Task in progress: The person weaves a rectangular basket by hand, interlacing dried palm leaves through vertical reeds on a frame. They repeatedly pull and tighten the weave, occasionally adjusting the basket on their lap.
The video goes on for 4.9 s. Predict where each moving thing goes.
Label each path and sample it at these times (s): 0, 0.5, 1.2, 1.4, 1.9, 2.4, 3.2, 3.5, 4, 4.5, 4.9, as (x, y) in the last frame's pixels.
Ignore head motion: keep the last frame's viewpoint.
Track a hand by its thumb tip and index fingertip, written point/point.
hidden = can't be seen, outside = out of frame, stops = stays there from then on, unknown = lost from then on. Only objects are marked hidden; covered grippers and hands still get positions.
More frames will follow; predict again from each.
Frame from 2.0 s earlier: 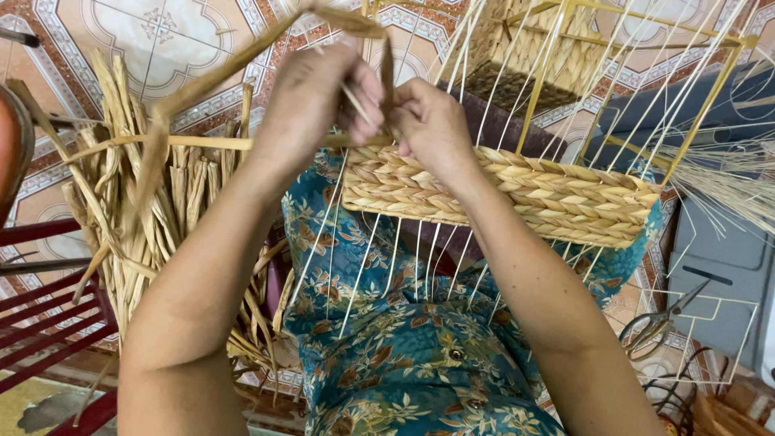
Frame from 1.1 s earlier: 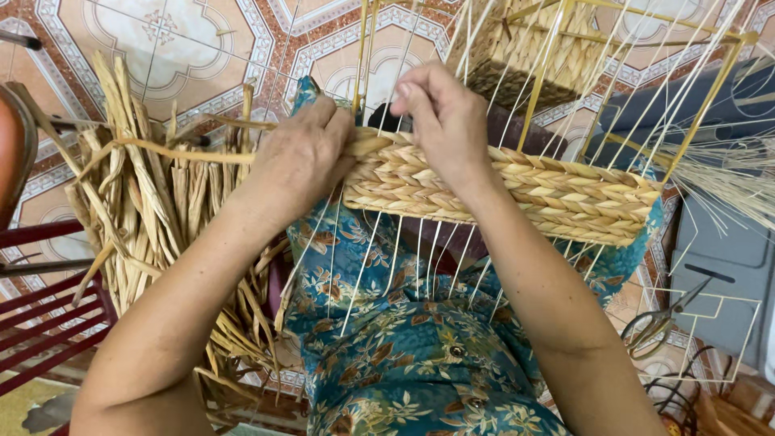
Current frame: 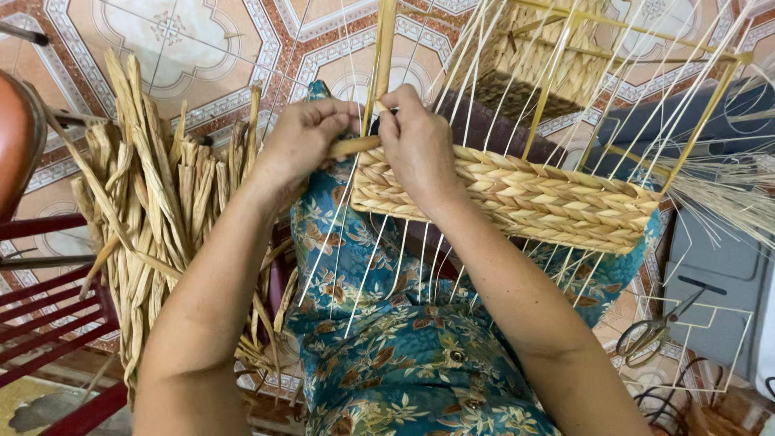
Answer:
dried palm leaf strand: (349, 147) (328, 148) (322, 175) (322, 175) (322, 175) (322, 175) (322, 165) (319, 140) (294, 130) (284, 63) (379, 112)
dried palm leaf strand: (384, 48) (406, 50) (340, 109) (362, 110) (295, 72) (238, 76) (317, 54) (313, 45) (313, 49) (323, 49) (295, 57)
left hand: (347, 117)/(360, 115) (370, 118)/(373, 128) (299, 122)/(298, 119) (324, 128)/(322, 135) (255, 82)/(268, 90) outside/(156, 23) (349, 207)/(339, 177) (362, 151)/(352, 153) (350, 134)/(343, 133) (360, 123)/(353, 118) (380, 136)/(378, 127)
right hand: (385, 111)/(388, 103) (373, 132)/(376, 144) (414, 122)/(395, 102) (406, 102)/(390, 89) (380, 106)/(368, 86) (337, 139)/(341, 140) (339, 108)/(346, 98) (332, 90)/(335, 80) (341, 91)/(349, 85) (352, 95)/(343, 81) (408, 102)/(380, 95)

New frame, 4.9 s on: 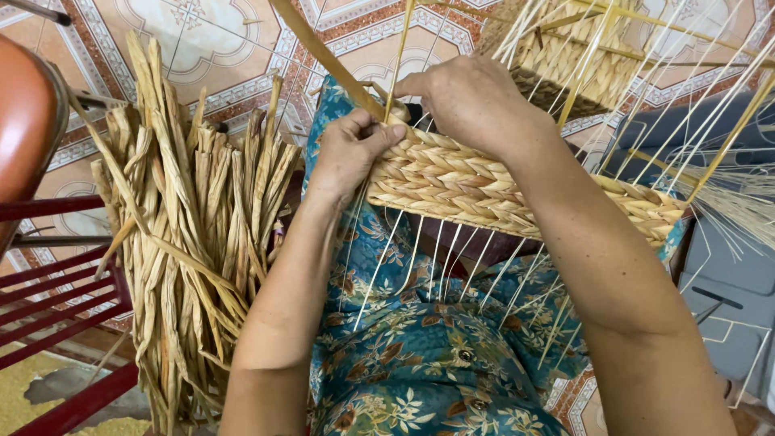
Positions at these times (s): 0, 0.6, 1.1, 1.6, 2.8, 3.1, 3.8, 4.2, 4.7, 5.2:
dried palm leaf strand: (397, 109) (403, 115) (408, 153) (413, 198) (504, 242) (516, 255) (467, 291) (491, 269) (557, 123) (557, 61)
dried palm leaf strand: (317, 51) (312, 55) (310, 56) (507, 89) (439, 120) (441, 136) (542, 213) (452, 138) (480, 151) (441, 153)
left hand: (398, 134)/(396, 125) (394, 132)/(376, 111) (369, 126)/(347, 98) (403, 128)/(402, 104) (419, 116)/(432, 112) (413, 94)/(417, 106) (432, 125)/(432, 119) (423, 107)/(435, 105) (430, 125)/(428, 131) (425, 115)/(421, 117)
right hand: (428, 100)/(400, 92) (421, 106)/(419, 96) (417, 137)/(415, 125) (424, 270)/(434, 246) (451, 133)/(470, 106) (456, 153)/(473, 156) (446, 124)/(451, 126) (477, 149)/(486, 151) (502, 123)/(487, 106) (444, 128)/(439, 124)

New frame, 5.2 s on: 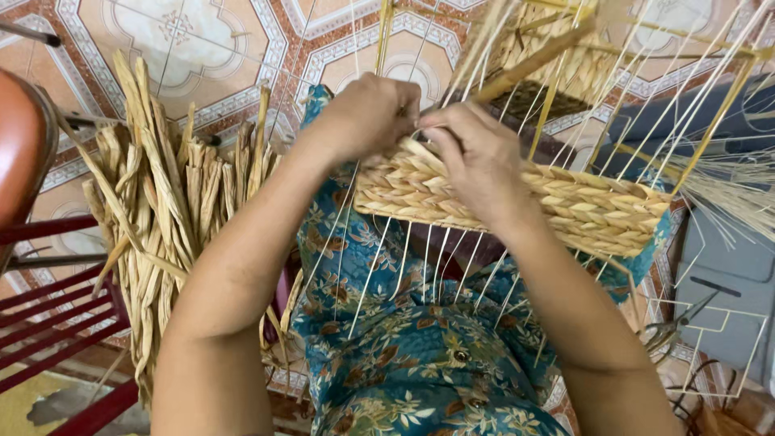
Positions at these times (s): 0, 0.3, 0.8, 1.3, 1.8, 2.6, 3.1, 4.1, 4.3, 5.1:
dried palm leaf strand: (533, 63) (453, 149) (516, 156) (480, 157) (450, 157) (458, 173) (484, 96) (476, 156) (477, 155) hidden
dried palm leaf strand: (426, 157) (460, 181) (439, 170) (513, 77) (595, 140) (535, 162) (454, 155) (482, 174) (482, 172) (545, 93)
left hand: (409, 121)/(405, 123) (421, 134)/(423, 133) (422, 119)/(415, 97) (431, 130)/(422, 134) (430, 129)/(426, 133) (438, 127)/(440, 119) (431, 129)/(427, 134) (456, 133)/(462, 134) (444, 107)/(449, 109) (454, 138)/(452, 136)
right hand: (427, 132)/(422, 129) (478, 164)/(491, 155) (453, 201)/(467, 186) (460, 138)/(459, 132) (473, 146)/(477, 120) (490, 178)/(488, 182) (467, 121)/(467, 104) (499, 175)/(519, 174) (501, 170)/(521, 173) (471, 137)/(466, 128)

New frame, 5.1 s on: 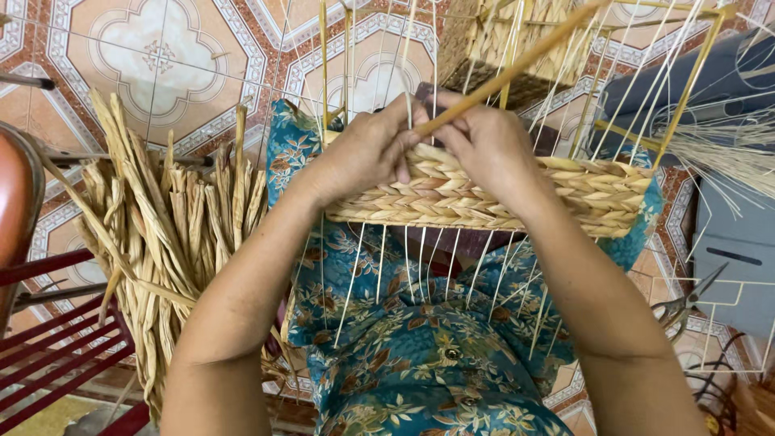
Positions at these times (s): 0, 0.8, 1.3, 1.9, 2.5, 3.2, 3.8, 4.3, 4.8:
dried palm leaf strand: hidden (478, 177) (471, 163) (471, 102) (482, 156) (481, 155) hidden hidden (510, 144)
dried palm leaf strand: (509, 75) (473, 152) (474, 154) (473, 177) (495, 178) (490, 132) (596, 117) (492, 155) (516, 164)
left hand: (422, 133)/(420, 130) (438, 121)/(438, 133) (438, 142)/(451, 124) (448, 130)/(451, 121) (453, 125)/(457, 130) (465, 140)/(464, 143) (474, 139)/(462, 140) (471, 118)/(472, 120) (484, 157)/(481, 160)
right hand: (442, 128)/(436, 121) (494, 170)/(519, 161) (499, 180)/(486, 175) (470, 121)/(461, 121) (502, 168)/(516, 182) (505, 150)/(509, 142) (485, 129)/(478, 137) (519, 167)/(531, 175) (529, 140)/(539, 135)

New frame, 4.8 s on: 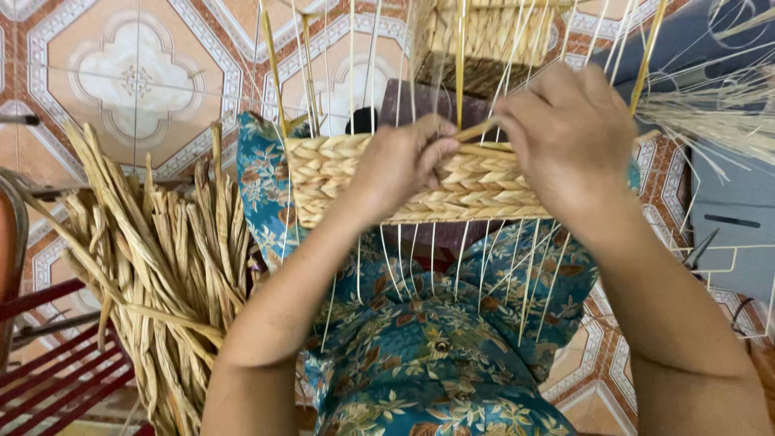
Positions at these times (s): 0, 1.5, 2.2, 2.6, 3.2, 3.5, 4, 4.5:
rectangular woven basket on a frame: (455, 180) (446, 183) (444, 181) (446, 180) (452, 166) (468, 156) (447, 169) (432, 177)
dried palm leaf strand: (478, 128) (530, 147) (501, 167) (521, 171) (501, 167) stops
dried palm leaf strand: (490, 148) (491, 165) (513, 94) (506, 148) (540, 134) stops
dried palm leaf strand: hidden hidden hidden hidden hidden hidden (118, 217) (265, 218)
left hand: (452, 145)/(450, 148) (460, 160)/(479, 126) (467, 123)/(466, 128) (482, 123)/(488, 129) (139, 209)/(136, 197) (111, 284)/(117, 279) (154, 266)/(147, 271) (257, 264)/(256, 246)
right hand: (490, 122)/(500, 116) (514, 173)/(508, 171) (502, 117)/(498, 111) (530, 151)/(541, 147) (636, 167)/(630, 173) (640, 181)/(624, 180) (600, 201)/(591, 198) (421, 241)/(404, 213)

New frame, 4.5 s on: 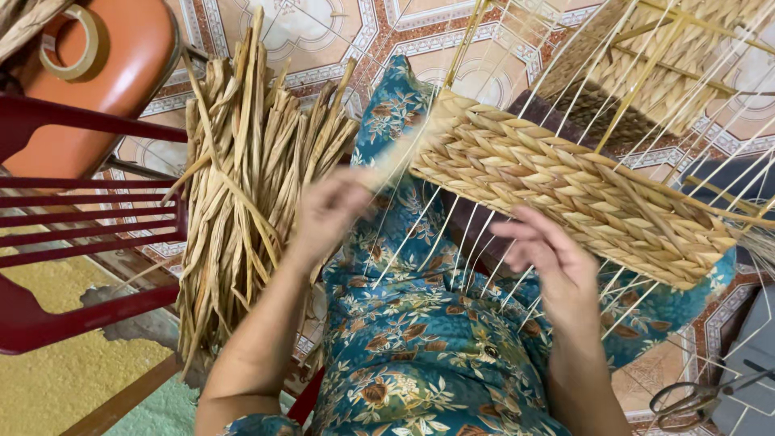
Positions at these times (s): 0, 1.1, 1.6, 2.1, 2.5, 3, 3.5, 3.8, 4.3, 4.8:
dried palm leaf strand: (642, 212) (642, 212) (639, 205) (646, 224) (618, 215) (651, 167) (649, 183) (636, 193) (647, 203) (659, 213)
dried palm leaf strand: (394, 157) hidden (649, 183) (762, 254) (767, 260) outside (654, 223) (666, 218) (685, 204) (756, 171)
left hand: (366, 195)/(372, 179) (536, 237)/(543, 230) (620, 163)/(624, 155) (613, 183)/(615, 172) (621, 162)/(615, 156) (630, 173)/(623, 175) (632, 175)/(629, 173) (649, 145)/(651, 144) (654, 180)/(650, 179) (651, 177)/(645, 182)

